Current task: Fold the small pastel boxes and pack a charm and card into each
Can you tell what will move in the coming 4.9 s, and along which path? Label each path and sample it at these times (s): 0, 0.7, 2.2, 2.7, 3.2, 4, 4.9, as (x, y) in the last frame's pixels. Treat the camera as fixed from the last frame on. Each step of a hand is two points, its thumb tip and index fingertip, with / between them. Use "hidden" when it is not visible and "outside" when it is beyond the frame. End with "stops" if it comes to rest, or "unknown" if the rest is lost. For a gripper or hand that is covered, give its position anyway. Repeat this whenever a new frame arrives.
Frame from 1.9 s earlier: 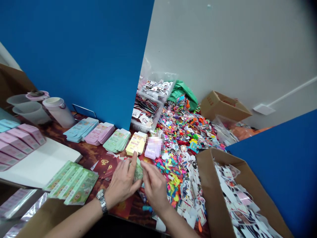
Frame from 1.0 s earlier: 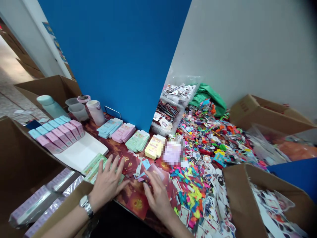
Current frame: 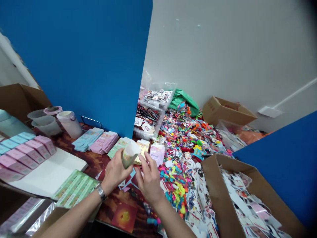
green pastel box: (129, 155) (136, 173) (130, 171) (131, 171) (133, 171) (148, 178) (147, 179)
dark red card: hidden hidden (143, 181) (145, 170) (135, 167) (151, 174) (148, 173)
small white sticker: hidden hidden hidden hidden (170, 166) (164, 162) hidden
left hand: (130, 163)/(124, 148) (133, 181)/(135, 159) (134, 178)/(130, 159) (130, 176)/(131, 162) (134, 178)/(130, 160) (149, 186)/(145, 167) (147, 187)/(145, 162)
right hand: (139, 170)/(138, 156) (143, 169)/(140, 166) (150, 180)/(148, 177) (155, 168)/(150, 167) (168, 165)/(166, 159) (164, 164)/(165, 157) (176, 150)/(174, 147)

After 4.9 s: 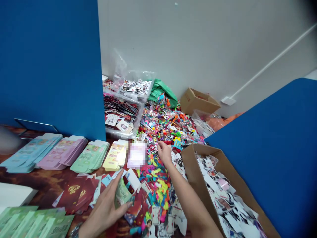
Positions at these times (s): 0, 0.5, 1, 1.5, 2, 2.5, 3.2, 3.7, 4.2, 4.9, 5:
green pastel box: (60, 226) (60, 226) (60, 226) (60, 226) (60, 226) (60, 226) (60, 226) (60, 226) outside (60, 231) (16, 217)
green pastel box: (125, 190) (126, 187) (127, 185) (131, 175) (121, 182) (119, 188) (99, 212) outside outside (59, 234) (19, 213)
row of green pastel boxes: (27, 223) (27, 223) (27, 223) (27, 223) (27, 223) (27, 223) (27, 223) (27, 223) outside outside outside
small charm: hidden (158, 136) (158, 136) (138, 155) hidden hidden hidden hidden hidden hidden hidden
left hand: (127, 197)/(122, 170) (127, 195)/(124, 169) (129, 194)/(125, 168) (136, 183)/(130, 160) (125, 187)/(116, 163) (124, 195)/(115, 169) (98, 225)/(99, 191) outside/(49, 219) outside outside outside
right hand: (157, 146)/(155, 143) (156, 138)/(157, 137) (157, 138)/(156, 136) (141, 159)/(139, 153) (135, 176)/(129, 169) (127, 186)/(120, 185) (108, 215)/(98, 202) (74, 232)/(72, 215) outside/(54, 227) outside outside

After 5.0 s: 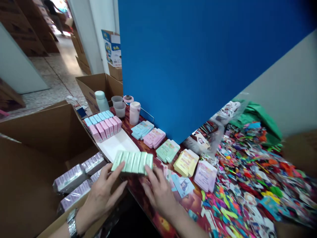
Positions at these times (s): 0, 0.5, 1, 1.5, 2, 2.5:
green pastel box: (143, 163) (117, 133) (120, 132) stops
green pastel box: (149, 163) (122, 132) (124, 130) stops
row of green pastel boxes: (127, 161) (107, 138) stops
yellow pastel box: (187, 162) (187, 162) (187, 162) (185, 163) (194, 171) (205, 184)
loose pile of red cards: (154, 170) (154, 170) (154, 170) (156, 171) (150, 170) (170, 194)
left hand: (122, 181)/(124, 163) (111, 149)/(109, 138) (111, 153)/(104, 138) (158, 173)/(159, 159) (162, 174)/(159, 159) (182, 196)/(183, 179)
right hand: (145, 182)/(144, 164) (122, 143)/(124, 128) (152, 147)/(151, 136) (183, 167)/(188, 152) (205, 167)/(201, 161) (216, 180)/(211, 172)

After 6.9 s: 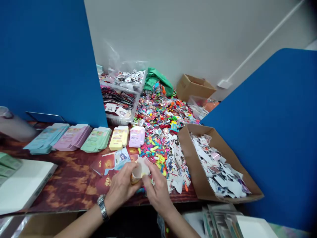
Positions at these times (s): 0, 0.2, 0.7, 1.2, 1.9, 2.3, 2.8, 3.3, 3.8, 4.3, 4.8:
yellow pastel box: (139, 171) (138, 169) (136, 167) (136, 169) (110, 168) (114, 173) (118, 178) (123, 171) (133, 171) (136, 170) (138, 172)
blue card: hidden hidden hidden hidden hidden (126, 166) (125, 165) (133, 163) (145, 162) (142, 164) (139, 169)
left hand: (139, 178)/(138, 165) (140, 176)/(138, 160) (134, 171)/(132, 151) (133, 171)/(135, 153) (121, 174)/(113, 158) (120, 182)/(113, 162) (120, 186)/(116, 167) (129, 175)/(123, 164) (135, 178)/(131, 163) (138, 177)/(134, 164) (140, 179)/(136, 162)
right hand: (145, 174)/(142, 160) (145, 163)/(140, 161) (141, 174)/(139, 159) (139, 175)/(139, 158) (132, 170)/(129, 163) (124, 168)/(126, 160) (127, 160)/(127, 161) (141, 156)/(137, 157) (153, 156)/(149, 156) (144, 166)/(140, 161) (168, 162)/(167, 154)

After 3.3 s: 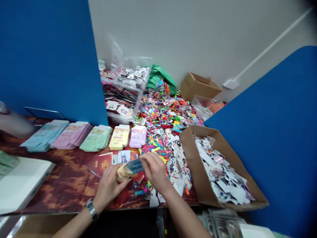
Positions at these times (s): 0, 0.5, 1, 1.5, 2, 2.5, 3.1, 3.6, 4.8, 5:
yellow pastel box: (123, 173) (133, 173) (137, 173) (139, 174) (138, 174) (138, 174) (140, 165) (139, 167) (139, 159) (138, 159)
blue card: (134, 167) (148, 166) (144, 168) (140, 172) (139, 172) (140, 173) (142, 162) hidden hidden hidden
small printed sticker: hidden hidden hidden (172, 164) (173, 153) (161, 158) (153, 156) hidden hidden hidden
left hand: (129, 177)/(123, 166) (136, 181)/(132, 164) (139, 180)/(135, 166) (141, 182)/(137, 164) (139, 182)/(135, 164) (139, 183)/(135, 165) (139, 173)/(135, 157) (139, 173)/(137, 155) (138, 167)/(135, 147) (137, 167)/(134, 147)
right hand: (143, 160)/(139, 161) (156, 160)/(151, 159) (146, 170)/(142, 164) (170, 164)/(170, 156) (176, 154)/(174, 154) (156, 160)/(162, 152) (159, 155)/(158, 157) (144, 167)/(138, 161) (161, 122)/(161, 119) (159, 122)/(160, 121)

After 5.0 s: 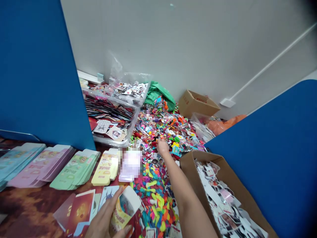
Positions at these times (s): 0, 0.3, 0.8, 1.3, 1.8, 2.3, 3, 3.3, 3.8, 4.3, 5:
yellow pastel box: (124, 210) (125, 214) (120, 197) (108, 217) (101, 237) outside outside outside outside outside outside
red charm: (158, 140) (157, 143) (135, 172) hidden hidden hidden hidden hidden hidden hidden hidden
yellow pastel box: (106, 167) (106, 167) (106, 167) (106, 167) (106, 167) (106, 167) (106, 167) (106, 167) (105, 167) (94, 185) (94, 212)
left hand: (123, 221)/(121, 190) (122, 225)/(120, 193) (124, 205)/(118, 179) (112, 216)/(111, 190) (111, 232)/(110, 207) (109, 232)/(99, 201) outside/(88, 207) outside/(42, 219) outside (106, 194)/(80, 172) (101, 217)/(95, 193)
right hand: (156, 144)/(157, 142) (153, 145)/(155, 143) (135, 169)/(138, 169) (119, 206)/(111, 212) (120, 217)/(115, 202) (115, 226)/(103, 227) outside/(102, 211) outside/(88, 220) (106, 174)/(109, 152) (97, 180)/(92, 172) (103, 203)/(98, 199)

